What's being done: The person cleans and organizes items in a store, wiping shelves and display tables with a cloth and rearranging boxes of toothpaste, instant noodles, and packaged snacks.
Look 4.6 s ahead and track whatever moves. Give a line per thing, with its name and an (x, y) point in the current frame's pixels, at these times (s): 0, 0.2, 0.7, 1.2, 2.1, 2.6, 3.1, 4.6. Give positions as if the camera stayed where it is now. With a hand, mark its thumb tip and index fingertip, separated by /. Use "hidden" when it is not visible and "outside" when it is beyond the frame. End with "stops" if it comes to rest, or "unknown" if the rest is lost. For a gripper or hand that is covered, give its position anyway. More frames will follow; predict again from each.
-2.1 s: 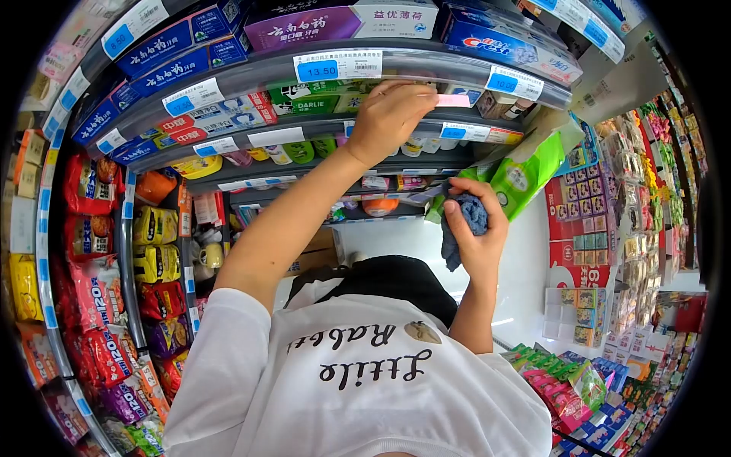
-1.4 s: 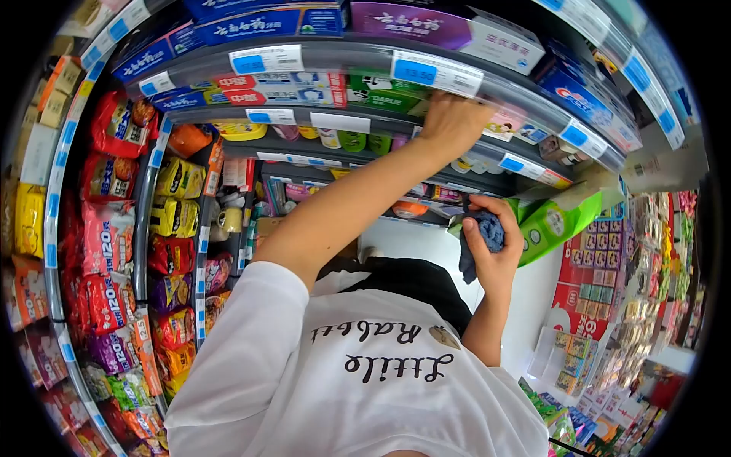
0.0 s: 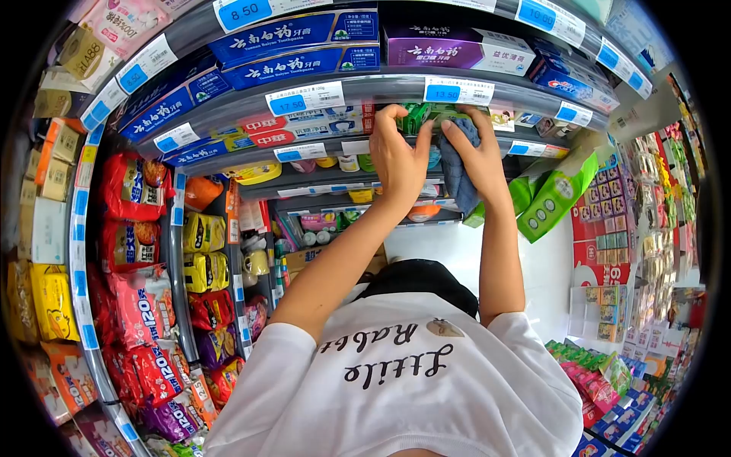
blue-gray cleaning cloth: (458, 163) (471, 181) (397, 229) (418, 238) (505, 165) (493, 149) (487, 167) (139, 245)
green Darlie toothpaste box: (413, 118) (411, 127) (420, 198) (409, 216) (455, 117) (427, 109) (405, 109) (405, 109)
blue Yunnan Baiyao toothpaste box: (200, 144) (200, 144) (200, 144) (200, 144) (200, 144) (200, 144) (200, 144) (178, 199)
left hand: (425, 128)/(401, 110) (418, 142)/(396, 118) (385, 248)/(365, 217) (374, 246)/(359, 215) (425, 138)/(395, 104) (403, 165)/(395, 128) (351, 162)/(335, 129) (181, 226)/(160, 220)
right hand: (449, 125)/(459, 109) (486, 138)/(480, 130) (385, 228)/(389, 203) (413, 228)/(423, 210) (498, 129)/(513, 111) (483, 107)/(495, 100) (499, 122)/(501, 117) (136, 252)/(129, 234)

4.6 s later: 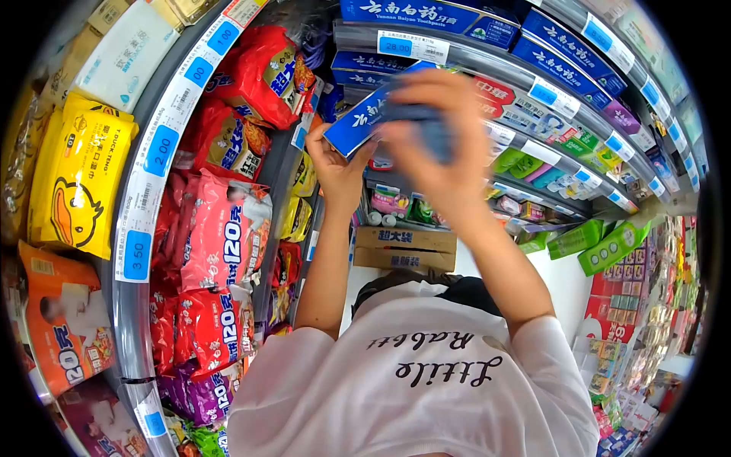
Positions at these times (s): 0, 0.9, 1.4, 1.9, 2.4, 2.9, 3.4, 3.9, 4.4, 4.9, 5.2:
blue-gray cleaning cloth: (420, 126) (466, 183) (497, 227) (532, 205) (567, 171) (388, 119) (403, 135) (479, 171) (551, 196) (579, 211) (565, 204)
blue Yunnan Baiyao toothpaste box: (379, 110) (387, 69) (395, 68) stops
left hand: (371, 142)/(332, 124) (343, 75)/(318, 54) (338, 51)/(331, 41) (339, 52)/(329, 46) (349, 93)/(337, 88) (335, 115)/(337, 111) (352, 195)/(354, 192) (382, 233)/(383, 230) (429, 236)/(427, 233) (471, 245)/(468, 241) (472, 250)/(470, 246)
right hand: (392, 133)/(408, 100) (454, 161)/(461, 150) (495, 199)/(496, 193) (567, 187)/(548, 180) (581, 165)/(589, 174) (387, 132)/(393, 110) (397, 150)/(393, 136) (461, 179)/(459, 167) (538, 206)/(541, 193) (578, 215)/(582, 205) (561, 211)/(566, 200)

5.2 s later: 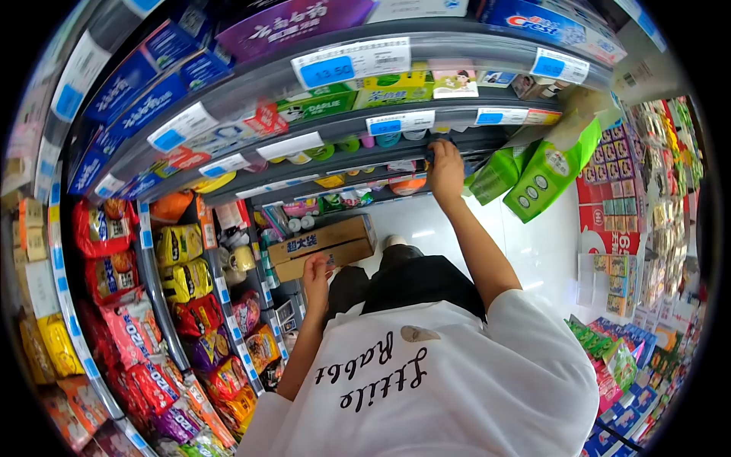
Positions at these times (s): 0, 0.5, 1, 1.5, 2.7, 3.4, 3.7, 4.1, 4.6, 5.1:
blue-gray cleaning cloth: (435, 152) (329, 171) (263, 206) (239, 275) (157, 313) (56, 315) (48, 298) (61, 359) (129, 403) (153, 396)
left hand: (321, 260)/(321, 254) (307, 264)/(308, 256) (260, 292)/(263, 285) (244, 281)/(236, 269) (178, 339)/(144, 329) (76, 358)/(63, 359) (77, 357)/(64, 359) (79, 364)/(60, 373) (132, 401)/(116, 401) (155, 397)/(143, 396)
right hand: (433, 162)/(432, 146) (332, 182)/(321, 169) (261, 199)/(252, 186) (231, 267)/(235, 251) (147, 299)/(143, 271) (52, 326)/(43, 304) (46, 307)/(37, 283) (58, 365)/(48, 345) (46, 311)/(26, 323) (47, 298)/(33, 298)

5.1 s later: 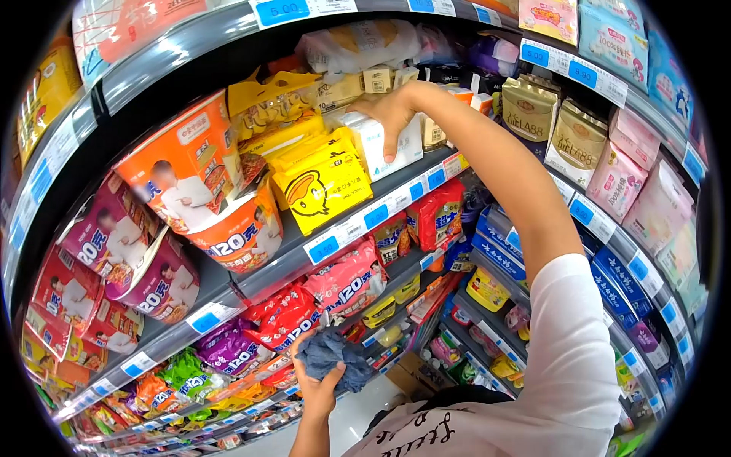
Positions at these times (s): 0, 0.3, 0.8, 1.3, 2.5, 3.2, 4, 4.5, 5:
blue-gray cleaning cloth: (333, 358) (344, 351) (357, 361) (358, 368) (370, 361) (372, 363) (369, 371) (365, 374) (365, 378)
small cream pocket tissue pack: (462, 130) (462, 130) (462, 130) (462, 130) (462, 130) (452, 129) (455, 130) (458, 128) (441, 134)
left hand: (343, 365)/(309, 335) (354, 357)/(320, 328) (366, 367)/(332, 335) (368, 373)/(335, 346) (379, 365)/(346, 339) (380, 366)/(347, 339) (379, 373)/(345, 348) (375, 377)/(342, 352) (373, 381)/(341, 357)
right hand: (398, 162)/(350, 111) (402, 164)/(354, 107) (442, 124)/(422, 110) (439, 119)/(425, 112) (456, 110)/(447, 109) (454, 130)/(444, 109) (449, 132)/(458, 111) (452, 126)/(462, 109) (433, 136)/(446, 116)

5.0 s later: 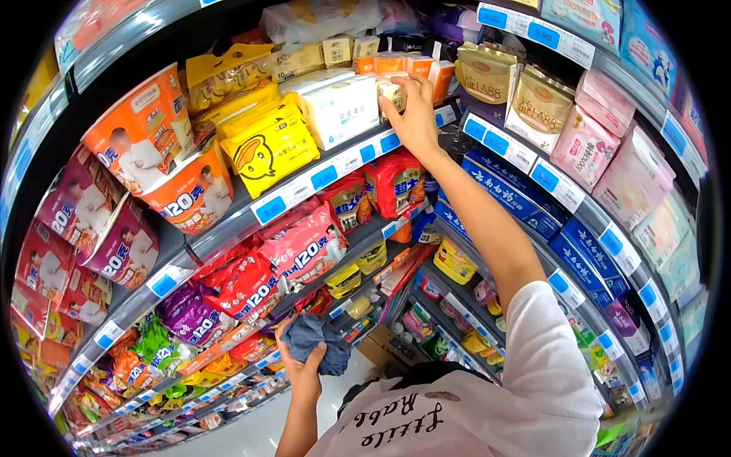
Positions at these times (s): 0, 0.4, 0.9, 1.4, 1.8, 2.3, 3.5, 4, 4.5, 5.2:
blue-gray cleaning cloth: (316, 343) (312, 346) (309, 344) (286, 350) (303, 332) (311, 333) (314, 332) (321, 308) (397, 42) (74, 82)
small cream pocket tissue pack: (365, 47) (365, 47) (365, 47) (364, 44) (408, 80) (397, 91) (407, 87) stops
left hand: (324, 346)/(293, 321) (321, 347)/(290, 324) (317, 346)/(285, 324) (288, 349)/(261, 336) (309, 332)/(278, 313) (318, 332)/(290, 314) (319, 332)/(291, 313) (315, 328)/(300, 292) (318, 348)/(326, 312) (274, 403)/(285, 381)
right hand: (385, 99)/(399, 79) (394, 96)/(394, 76) (386, 51)/(391, 37) (357, 37)/(375, 23) (399, 68)/(415, 54) (384, 91)/(398, 78) (335, 177)/(322, 138) (346, 333)/(302, 303) (406, 74)/(408, 12) (101, 87)/(82, 38)

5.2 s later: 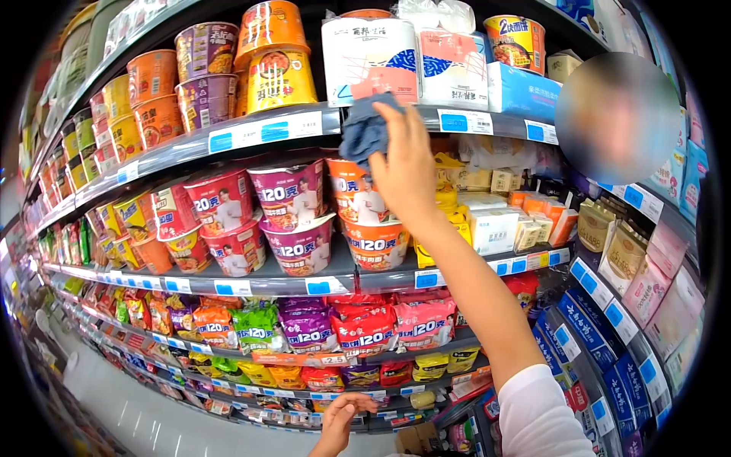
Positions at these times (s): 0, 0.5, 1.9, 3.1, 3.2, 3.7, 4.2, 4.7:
blue-gray cleaning cloth: (368, 130) (342, 144) (161, 193) (131, 356) (129, 353) (101, 347) (92, 348) (91, 349)
left hand: (351, 405)/(367, 397) (326, 399)/(341, 394) (177, 419)/(185, 414) (120, 356)/(126, 345) (119, 353)/(125, 343) (93, 344)/(99, 336) (85, 344)/(92, 340) (84, 347)/(90, 340)
right hand: (383, 148)/(385, 108) (363, 156)/(350, 120) (174, 194)/(156, 173) (38, 295)/(23, 270) (36, 296)/(21, 272) (28, 289)/(18, 273) unknown

